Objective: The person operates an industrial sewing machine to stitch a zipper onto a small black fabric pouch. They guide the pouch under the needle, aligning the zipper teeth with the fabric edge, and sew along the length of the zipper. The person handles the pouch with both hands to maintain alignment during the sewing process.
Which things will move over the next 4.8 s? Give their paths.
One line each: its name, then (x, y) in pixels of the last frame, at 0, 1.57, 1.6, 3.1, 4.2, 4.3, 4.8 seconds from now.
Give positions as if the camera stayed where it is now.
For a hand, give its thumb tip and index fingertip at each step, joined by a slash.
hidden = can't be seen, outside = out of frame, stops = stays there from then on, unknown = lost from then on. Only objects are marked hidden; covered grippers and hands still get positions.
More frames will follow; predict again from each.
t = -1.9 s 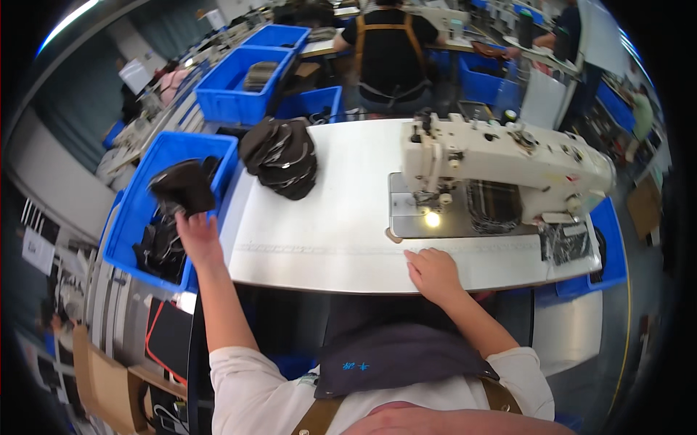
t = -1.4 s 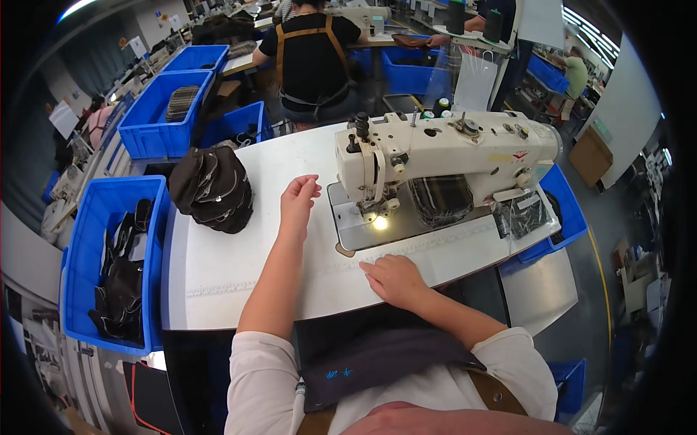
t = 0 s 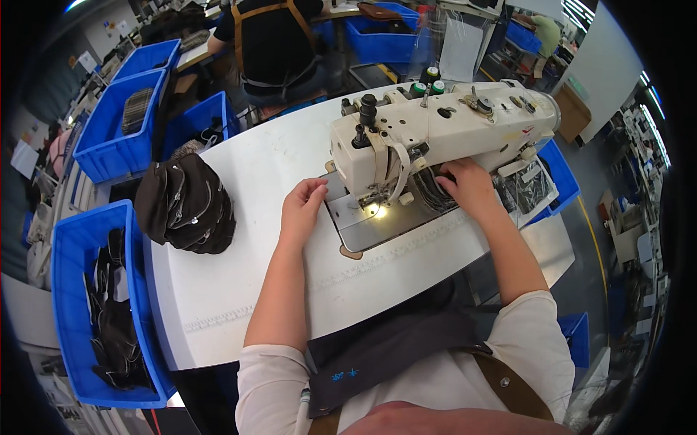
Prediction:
plaid fabric panel: (436, 185) (344, 253) (344, 252) (343, 251) (343, 251) (343, 254) (352, 255)
black zippered fabric pouch: (174, 196) (174, 196) (174, 196) (141, 199) (287, 294) (292, 302) (342, 321)
left hand: (322, 187)/(325, 182) (223, 195)/(222, 189) (202, 191)/(199, 183) (138, 237)/(142, 240) (267, 272)/(257, 273) (268, 285)/(257, 285) (319, 307)/(294, 279)
right hand: (441, 180)/(447, 175) (338, 288)/(325, 252) (339, 287)/(326, 251) (340, 286)/(328, 250) (338, 279)/(327, 248) (340, 276)/(334, 244) (356, 278)/(338, 297)

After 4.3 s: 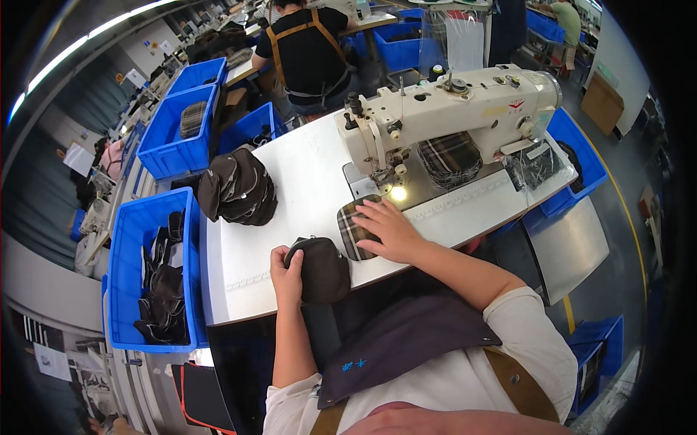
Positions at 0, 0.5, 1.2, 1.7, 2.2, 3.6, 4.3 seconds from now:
plaid fabric panel: (363, 226) (368, 224) (368, 224) (368, 224) (368, 224) (368, 224) (379, 216)
black zippered fabric pouch: (320, 270) (355, 279) (366, 283) (365, 290) (375, 292) (356, 274) (356, 243)
left hand: (300, 250)/(291, 252) (333, 262)/(316, 238) (365, 270)/(362, 273) (343, 284)/(345, 289) (343, 284)/(354, 281) (339, 239)/(339, 242) (365, 206)/(361, 206)
right hand: (359, 244)/(356, 218) (366, 240)/(353, 258) (370, 271)/(369, 271) (369, 273)/(371, 276) (379, 236)/(382, 244) (389, 257)/(390, 273) (393, 242)/(389, 227)

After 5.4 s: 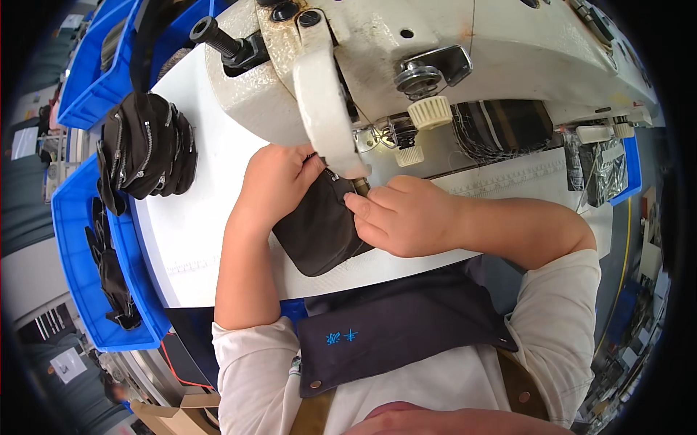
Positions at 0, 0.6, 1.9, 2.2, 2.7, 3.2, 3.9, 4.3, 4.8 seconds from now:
black zippered fabric pouch: (322, 221) (327, 222) (327, 215) (322, 222) (321, 221) (320, 222) (324, 220) (323, 213) (323, 182)
left hand: (325, 162)/(313, 156) (327, 154)/(317, 147) (334, 158)/(326, 149) (311, 161)/(306, 150) (327, 155)/(321, 146) (321, 158)/(318, 147) (327, 155)/(309, 152) (329, 149)/(313, 151) (335, 122)/(333, 91)
right hand: (379, 224)/(370, 216) (385, 219)/(381, 211) (381, 227)/(380, 224) (384, 232)/(380, 224) (384, 237)/(375, 228) (382, 238)/(375, 228) (381, 234)/(371, 223) (386, 230)/(372, 216) (393, 192)/(382, 180)

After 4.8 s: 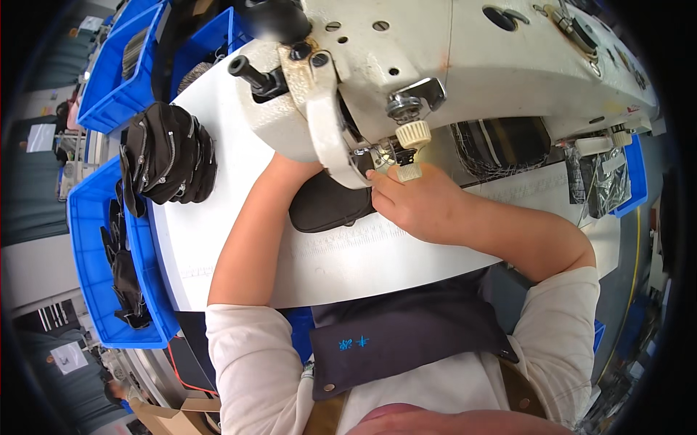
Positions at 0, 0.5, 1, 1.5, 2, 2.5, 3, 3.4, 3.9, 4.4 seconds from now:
black zippered fabric pouch: (332, 198) (321, 163) (329, 162) (327, 176) (334, 180) (319, 177) (315, 172) stops
left hand: (344, 141)/(343, 112) (370, 218)/(365, 186) (358, 190)/(359, 170) (338, 178)/(344, 169) (334, 199)/(356, 174) (345, 200)/(362, 171) (351, 198)/(364, 166) (351, 195)/(359, 169) (358, 188)/(359, 175) (361, 185)/(358, 173)
right hand: (398, 208)/(388, 196) (393, 196)/(387, 189) (394, 186)/(378, 175) (391, 199)/(364, 191) (389, 209)/(384, 198) (396, 212)/(386, 195) (395, 211)/(382, 194) (394, 212)/(379, 194) (391, 219)/(385, 207) (388, 220)/(383, 207)

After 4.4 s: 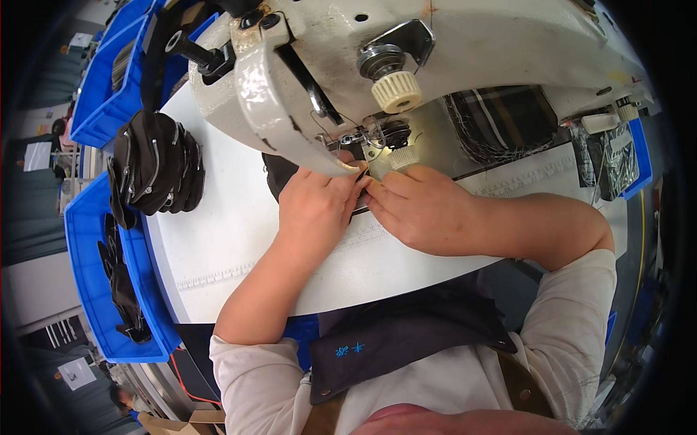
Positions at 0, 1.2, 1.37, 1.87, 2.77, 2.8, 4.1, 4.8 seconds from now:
black zippered fabric pouch: (305, 170) (306, 145) (304, 136) (302, 140) (302, 143) (301, 142) (308, 153) (308, 159)
left hand: (359, 181)/(355, 168) (343, 167)/(329, 154) (344, 160)/(331, 149) (345, 159)/(344, 140) (336, 157)/(341, 140) (336, 156)/(342, 139) (341, 167)/(347, 155) (337, 170)/(348, 155)
right hand: (390, 217)/(384, 203) (381, 164)/(378, 158) (374, 152)/(375, 148) (366, 150)/(372, 146) (367, 155)/(356, 139) (367, 154)/(356, 140) (390, 189)/(373, 179) (392, 194)/(374, 182)

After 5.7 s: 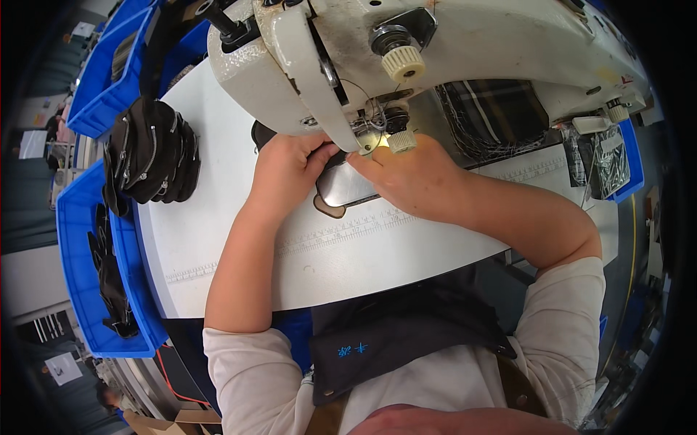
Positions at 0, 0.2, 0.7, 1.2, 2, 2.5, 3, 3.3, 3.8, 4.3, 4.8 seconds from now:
black zippered fabric pouch: (296, 141) (297, 141) (296, 141) (296, 143) (289, 143) (291, 140) (294, 141) (295, 150) (299, 161) (298, 159) (291, 162)
left hand: (332, 150)/(337, 137) (334, 150)/(337, 138) (333, 150)/(337, 140) (332, 149)/(337, 138) (333, 145)/(334, 136) (334, 147)/(336, 136) (339, 153)/(335, 140) (328, 148)/(318, 143) (330, 147)/(324, 138) (324, 172)/(328, 151) (337, 167)/(349, 153)
right hand: (382, 175)/(366, 161) (384, 177)/(366, 159) (385, 177)/(358, 157) (385, 176)/(355, 155) (380, 167)/(358, 150) (413, 92)/(399, 138) (389, 127)/(396, 142) (380, 165)/(379, 159) (377, 176)/(360, 161) (374, 174)/(355, 161) (376, 176)/(362, 168)

